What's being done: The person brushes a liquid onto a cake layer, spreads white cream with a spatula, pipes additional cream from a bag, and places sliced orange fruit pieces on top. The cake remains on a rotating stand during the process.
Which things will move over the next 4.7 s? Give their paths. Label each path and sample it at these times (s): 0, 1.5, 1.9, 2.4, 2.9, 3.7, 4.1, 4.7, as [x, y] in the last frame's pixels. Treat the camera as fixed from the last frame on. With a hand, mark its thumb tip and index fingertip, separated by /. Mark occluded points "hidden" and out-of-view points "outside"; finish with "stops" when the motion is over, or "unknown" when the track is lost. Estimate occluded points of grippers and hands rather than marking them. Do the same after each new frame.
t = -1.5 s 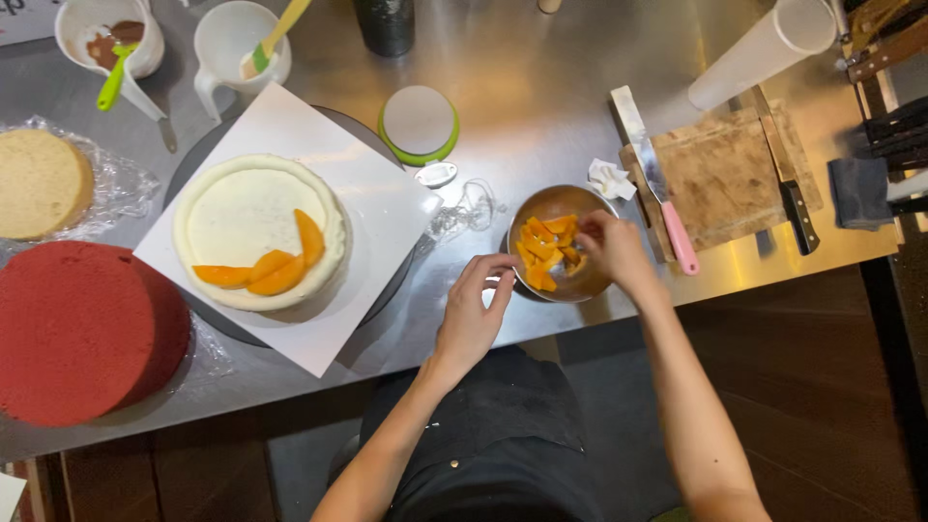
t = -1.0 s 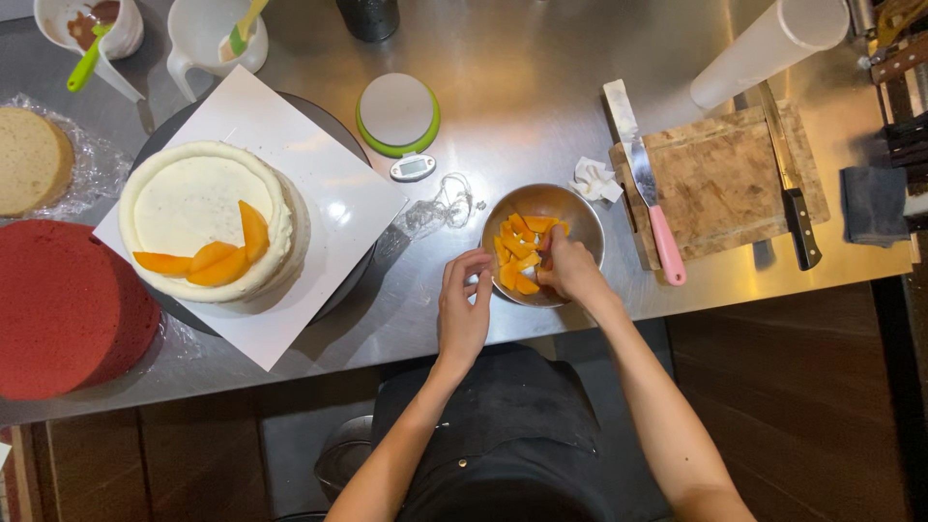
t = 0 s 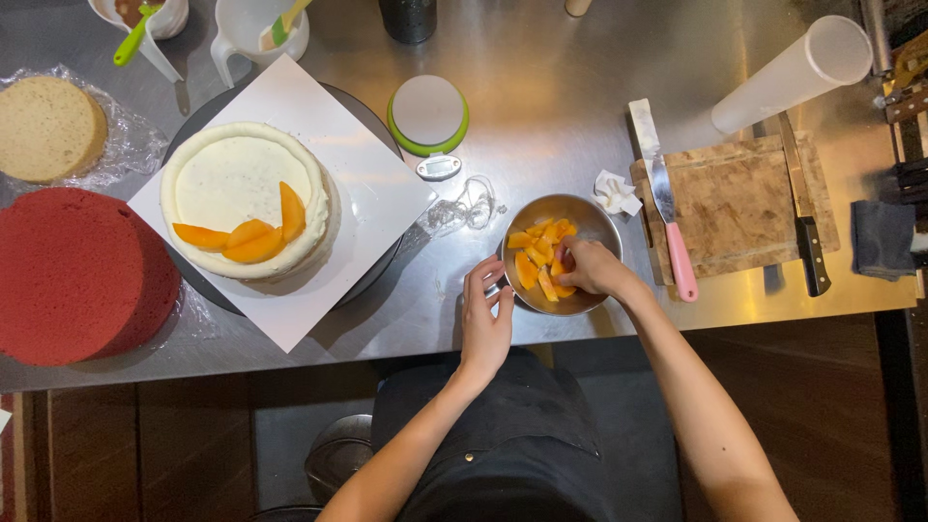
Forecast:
orange fruit slice: [558, 265] [238, 213] [243, 219] [241, 215] [266, 218] [240, 223] stops
orange fruit slice: hidden hidden hidden hidden hidden [563, 260] [544, 259] [234, 180]
left hand: [508, 289]/[498, 263] [68, 347]/[69, 322] [74, 339]/[75, 319] [184, 221]/[169, 214] [231, 204]/[231, 200] [394, 291]/[396, 269] [369, 287]/[372, 271] [120, 320]/[105, 298]
right hand: [557, 281]/[563, 260] [203, 241]/[199, 229] [209, 229]/[202, 221] [215, 220]/[209, 202] [256, 247]/[249, 229] [543, 263]/[564, 253] [534, 265]/[549, 251] [182, 209]/[180, 183]

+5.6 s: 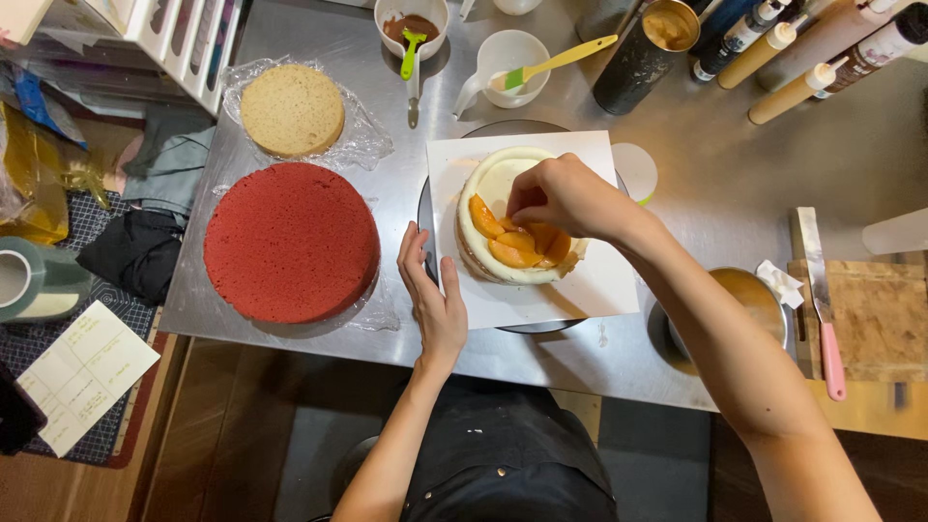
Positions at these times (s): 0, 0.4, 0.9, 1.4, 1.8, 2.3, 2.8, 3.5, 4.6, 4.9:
cream-topped cake on white square board: [521, 216] [527, 197] stops
orange fruit slice: [513, 225] [518, 202] stops
orange fruit slice: hidden hidden hidden [720, 347] [718, 310] [561, 249] [498, 180] [487, 198] [505, 163] [505, 163]
left hand: [446, 260]/[425, 232] [442, 256]/[422, 229] [742, 330]/[733, 304] [699, 334]/[693, 333] [733, 345]/[708, 318] [558, 264]/[548, 233] [486, 159]/[488, 150] [443, 153]/[444, 143] [611, 300]/[578, 261] [775, 375]/[764, 326]
right hand: [521, 222]/[517, 212] [607, 207]/[609, 186] [738, 341]/[756, 308] [737, 364]/[713, 345] [728, 309]/[719, 289] [578, 271]/[590, 246] [491, 180]/[503, 177] [497, 197]/[504, 193] [745, 334]/[749, 323] [754, 330]/[754, 321]

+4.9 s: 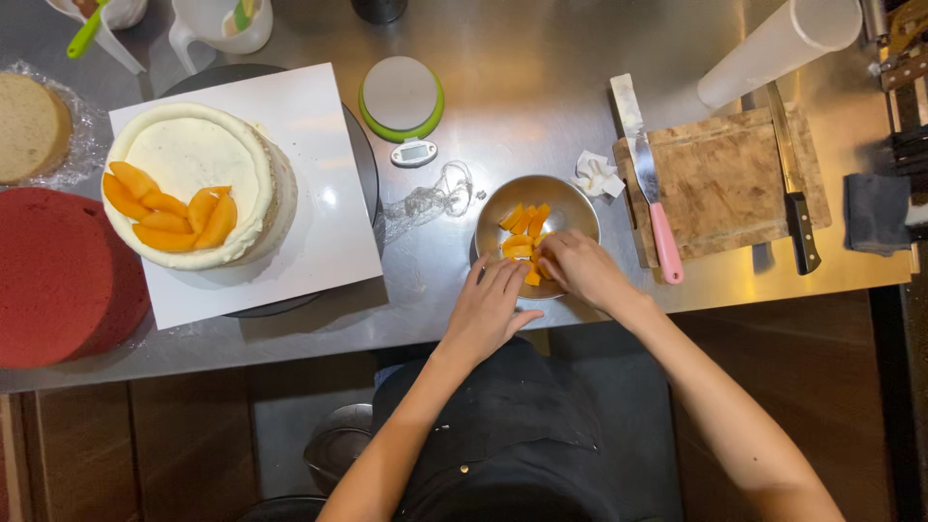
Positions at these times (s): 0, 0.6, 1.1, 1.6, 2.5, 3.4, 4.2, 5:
orange fruit slice: hidden [525, 276] [531, 287] [470, 231] [191, 218] [198, 227] stops
small orange fruit piece: hidden hidden hidden hidden hidden hidden [520, 218] [157, 196]
small orange fruit piece: hidden hidden hidden hidden hidden hidden [502, 213] [82, 229]
left hand: [540, 312]/[521, 263] [519, 290]/[518, 253] [528, 309]/[526, 269] [457, 262]/[440, 231] [187, 243]/[175, 227] [474, 260]/[457, 236] [504, 218]/[510, 206] [92, 241]/[100, 198]
right hand: [542, 262]/[545, 251] [521, 292]/[518, 265] [539, 276]/[531, 262] [481, 237]/[477, 220] [203, 216]/[205, 194] [497, 231]/[513, 213] [511, 228]/[519, 202] [142, 222]/[134, 181]

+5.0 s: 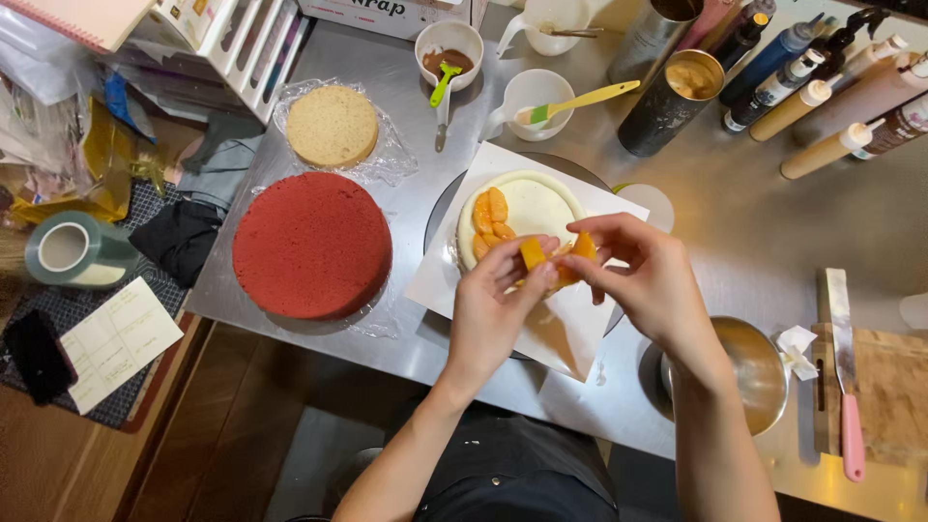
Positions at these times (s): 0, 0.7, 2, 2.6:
cream-topped cake on white square board: [521, 232] [521, 232] [521, 232] [534, 254]
small orange fruit piece: [583, 248] [524, 229] hidden [536, 233]
small orange fruit piece: [532, 254] [412, 206] [526, 176] [499, 206]
left hand: [549, 268]/[549, 236] [418, 215]/[426, 193] [446, 199]/[423, 155] [414, 247]/[403, 230]
right hand: [572, 264]/[571, 232] [516, 219]/[518, 211] [523, 183]/[517, 166] [507, 212]/[513, 203]

